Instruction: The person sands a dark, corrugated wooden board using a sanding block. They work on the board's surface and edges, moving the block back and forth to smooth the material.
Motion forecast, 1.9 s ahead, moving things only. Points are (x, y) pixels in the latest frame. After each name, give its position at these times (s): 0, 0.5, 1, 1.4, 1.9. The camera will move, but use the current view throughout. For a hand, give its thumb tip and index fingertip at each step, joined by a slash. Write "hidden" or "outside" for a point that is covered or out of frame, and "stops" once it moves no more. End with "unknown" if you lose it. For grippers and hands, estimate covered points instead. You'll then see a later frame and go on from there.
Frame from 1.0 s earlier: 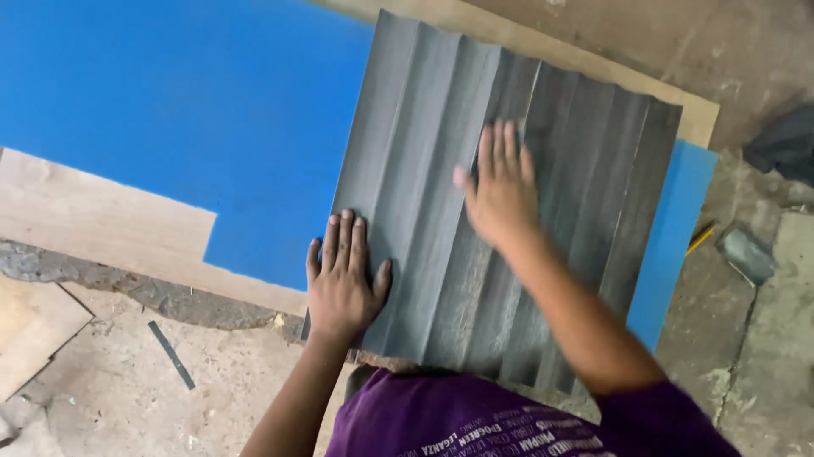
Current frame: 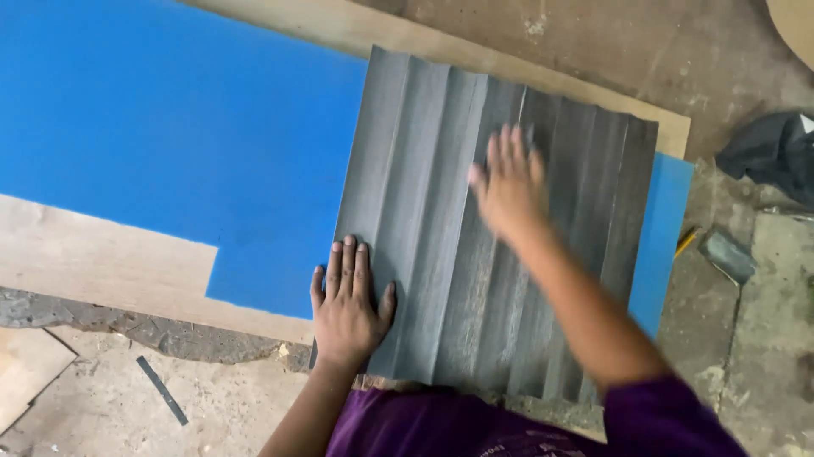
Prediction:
dark gray sanding block: (516, 149) (533, 123) (536, 107) (531, 144) (509, 143)
right hand: (470, 173)/(492, 145) (481, 149)/(510, 119) (489, 130)/(512, 103) (481, 166)/(505, 140) (465, 171)/(487, 136)

